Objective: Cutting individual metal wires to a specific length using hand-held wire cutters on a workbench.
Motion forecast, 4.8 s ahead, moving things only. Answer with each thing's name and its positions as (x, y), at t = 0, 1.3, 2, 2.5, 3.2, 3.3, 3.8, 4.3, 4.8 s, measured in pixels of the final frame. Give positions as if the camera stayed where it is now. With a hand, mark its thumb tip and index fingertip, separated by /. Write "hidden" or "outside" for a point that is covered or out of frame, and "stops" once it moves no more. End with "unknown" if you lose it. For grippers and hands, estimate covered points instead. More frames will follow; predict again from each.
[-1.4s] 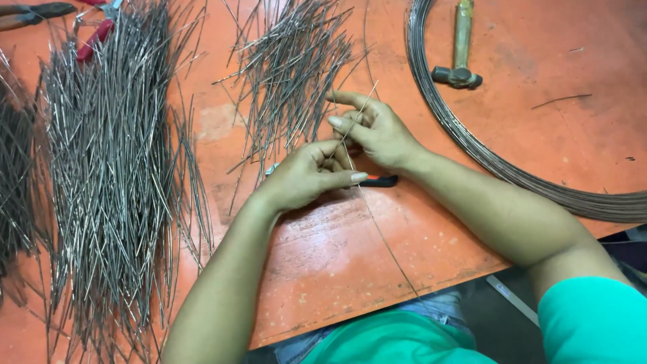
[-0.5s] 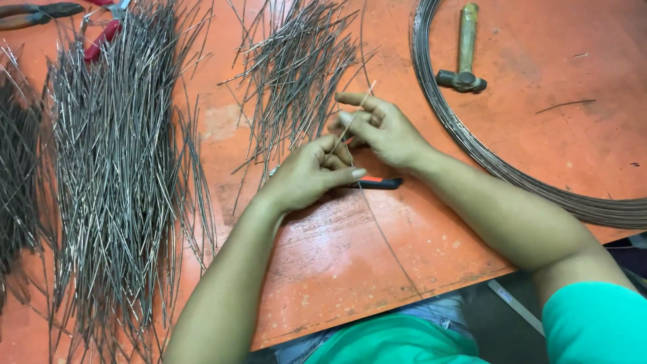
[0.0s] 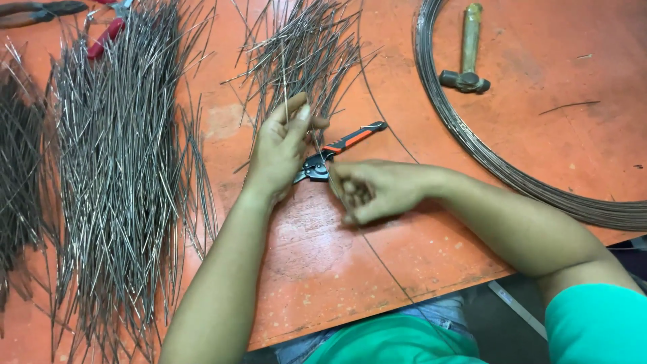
orange and black wire cutters: (334, 155) (334, 155) (334, 155) (334, 155) (334, 155) (334, 155) (334, 155) (324, 167) (345, 143)
long metal wire: (359, 231) (358, 222) (366, 218) (346, 219) (336, 225) (336, 226) (324, 220) (311, 218) (306, 223)
short straight guide wire: (286, 101) (319, 103) (326, 110) (301, 97) (280, 97) (277, 97) (274, 91) (265, 84) (249, 76)
left hand: (311, 113)/(310, 96) (338, 133)/(341, 124) (325, 120)/(328, 125) (323, 125)/(324, 104) (273, 103)/(285, 85) (272, 101)/(287, 86) (268, 96)/(287, 88) (258, 91)/(279, 87) (247, 85)/(269, 82)
right hand: (344, 221)/(341, 202) (352, 128)/(345, 138) (344, 157)/(341, 141) (327, 172)/(322, 173) (326, 206)/(327, 206) (324, 207)/(327, 208) (322, 214)/(328, 216) (340, 187)/(351, 173) (367, 141)/(377, 126)

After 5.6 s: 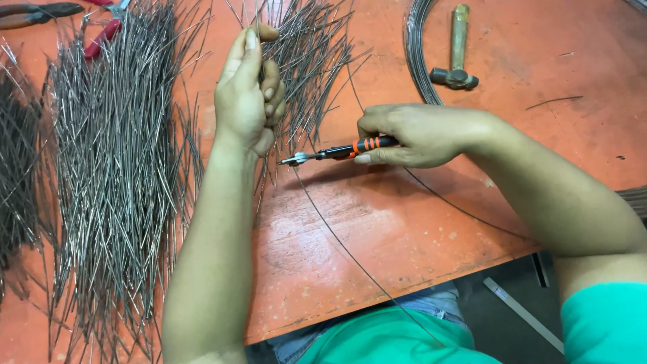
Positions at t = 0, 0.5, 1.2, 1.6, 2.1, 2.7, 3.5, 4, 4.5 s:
orange and black wire cutters: (346, 152) (343, 144) (352, 154) (352, 98) (344, 86) (339, 96) (333, 157) (332, 155) (339, 89)
long metal wire: (310, 201) (310, 199) (314, 205) (342, 209) (334, 212) (312, 216) (308, 205) (312, 203) (348, 200)
short straight guide wire: (259, 40) (267, 37) (267, 70) (286, 119) (304, 140) (278, 125) (241, 64) (247, 73) (283, 122)
left hand: (252, 34)/(274, 37) (261, 30)/(282, 34) (251, 42)/(274, 32) (286, 124)/(307, 116) (306, 132)/(323, 130) (276, 123)/(291, 122) (236, 62)/(253, 63) (240, 61)/(260, 58) (286, 128)/(303, 119)
right hand: (362, 162)/(381, 149) (364, 165)/(352, 158) (356, 172)/(350, 157) (363, 123)/(368, 121) (354, 113)/(362, 109) (351, 119)/(375, 124) (356, 170)/(355, 165) (352, 170)/(356, 164) (355, 110)/(357, 105)

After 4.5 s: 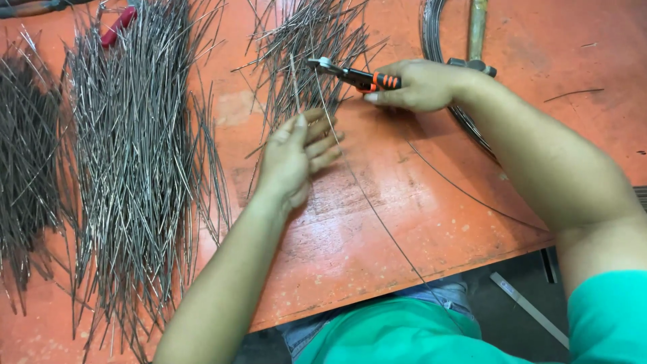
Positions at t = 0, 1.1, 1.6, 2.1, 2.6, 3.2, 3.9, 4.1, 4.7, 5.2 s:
orange and black wire cutters: (361, 79) (363, 83) (359, 88) (360, 130) (357, 137) (343, 140) (355, 79) (356, 79) (347, 85) (349, 87)
long metal wire: (362, 192) (338, 211) (325, 204) (326, 196) (332, 193) (316, 194) (352, 200) (346, 204) (327, 214) (322, 208)
short straight guide wire: (299, 113) (312, 133) (285, 105) (249, 33) (259, 20) (257, 30) (306, 133) (310, 136) (304, 135) (281, 113)
left hand: (302, 119)/(319, 110) (317, 131)/(330, 134) (287, 106)/(305, 105) (248, 27)/(265, 30) (256, 14)/(272, 17) (257, 30)/(273, 29) (307, 126)/(327, 124) (312, 126)/(331, 126) (301, 132)/(316, 136) (282, 111)/(297, 117)
right hand: (371, 102)/(372, 97) (364, 114)/(371, 107) (367, 117)/(382, 122) (381, 152)/(354, 130) (379, 156)/(352, 132) (360, 157)/(350, 146) (363, 102)/(364, 96) (365, 104)/(363, 98) (352, 113)/(351, 99) (357, 110)/(371, 114)

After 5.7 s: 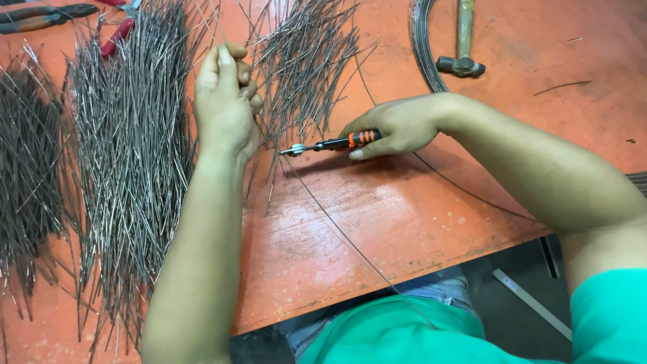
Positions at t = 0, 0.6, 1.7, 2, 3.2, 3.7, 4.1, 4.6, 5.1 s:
orange and black wire cutters: (339, 144) (339, 143) (353, 80) (350, 83) (340, 138) (345, 95) (352, 71) (349, 77) (350, 77)
long metal wire: (307, 190) (310, 186) (331, 201) (328, 206) (311, 185) (328, 182) (335, 192) (319, 201) (310, 203)
short straight guide wire: (228, 53) (247, 55) (310, 129) (305, 132) (244, 34) (263, 88) (306, 132) (303, 129) (295, 122)
left hand: (224, 51)/(243, 54) (241, 45)/(263, 44) (309, 125)/(322, 128) (306, 127)/(317, 131) (241, 32)/(260, 32) (259, 86)/(275, 79) (310, 119)/(328, 118) (302, 122)/(316, 123) (292, 117)/(307, 121)
right hand: (355, 161)/(348, 155) (354, 159)/(356, 155) (356, 109)/(353, 99) (351, 112)/(357, 107) (355, 155)/(344, 146) (356, 117)/(357, 110) (359, 96)/(373, 99) (356, 107)/(354, 95) (351, 110)/(368, 107)

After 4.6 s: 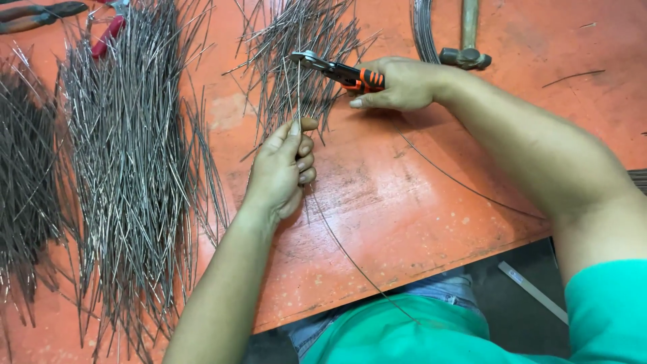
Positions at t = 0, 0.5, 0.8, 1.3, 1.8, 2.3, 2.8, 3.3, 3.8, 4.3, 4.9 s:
orange and black wire cutters: (347, 75) (348, 75) (348, 102) (343, 143) (339, 144) (344, 94) (349, 74) (342, 83) (356, 83) (363, 140) (372, 143)
long metal wire: (317, 205) (308, 207) (300, 201) (308, 197) (307, 192) (340, 193) (350, 187) (335, 201) (334, 204) (325, 173) (328, 168)
short straight guide wire: (299, 131) (290, 124) (245, 77) (241, 49) (250, 44) (269, 110) (313, 143) (305, 144) (299, 136) (251, 73) (253, 65)
left hand: (299, 125)/(313, 125) (287, 120)/(304, 123) (242, 79)/(260, 81) (236, 40)/(254, 40) (245, 40)/(264, 40) (270, 112)/(289, 108) (314, 133)/(332, 131) (305, 137)/(317, 139) (299, 130)/(311, 134) (250, 70)/(264, 73) (253, 68)/(268, 70)
right hand: (354, 106)/(353, 93) (349, 109)/(368, 106) (365, 124)/(357, 116) (360, 160)/(346, 146) (356, 160)/(346, 152) (357, 116)/(348, 104) (360, 97)/(362, 93) (350, 112)/(358, 99) (361, 115)/(390, 111) (383, 155)/(375, 148) (394, 159)/(386, 153)

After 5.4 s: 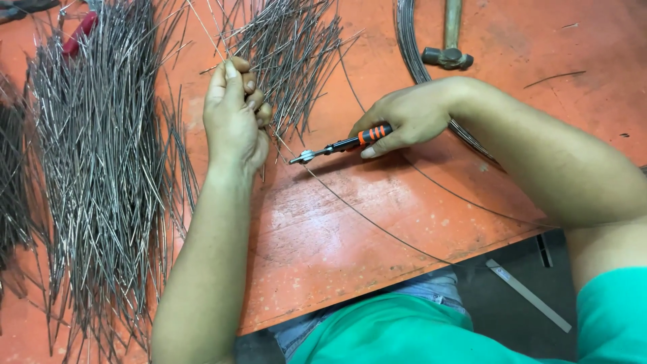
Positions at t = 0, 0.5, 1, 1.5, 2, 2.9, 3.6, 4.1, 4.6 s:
orange and black wire cutters: (347, 145) (347, 149) (345, 152) (343, 160) (322, 150) (336, 178) stops
long metal wire: (306, 169) (305, 173) (309, 182) (378, 234) hidden hidden hidden hidden hidden
short straight guide wire: (227, 59) (233, 59) (226, 70) (223, 85) (221, 97) hidden hidden hidden hidden
long metal wire: (413, 167) (413, 167) (413, 167) (413, 167) (413, 167) (413, 167) (413, 167) (429, 151) (417, 239)
left hand: (229, 64)/(246, 66) (237, 65)/(253, 67) (227, 75)/(243, 80) (207, 79)/(225, 80) (224, 98)/(240, 93) (297, 120)/(309, 113) (296, 126)/(304, 121) (290, 117)/(303, 116) (295, 108)/(293, 113)
right hand: (366, 160)/(362, 154) (366, 170)/(364, 154) (361, 174)/(361, 156) (379, 146)/(376, 146) (336, 163)/(326, 127) (338, 110)/(341, 94) (378, 90)/(370, 73) (384, 71)/(377, 66) (343, 196)/(343, 191)

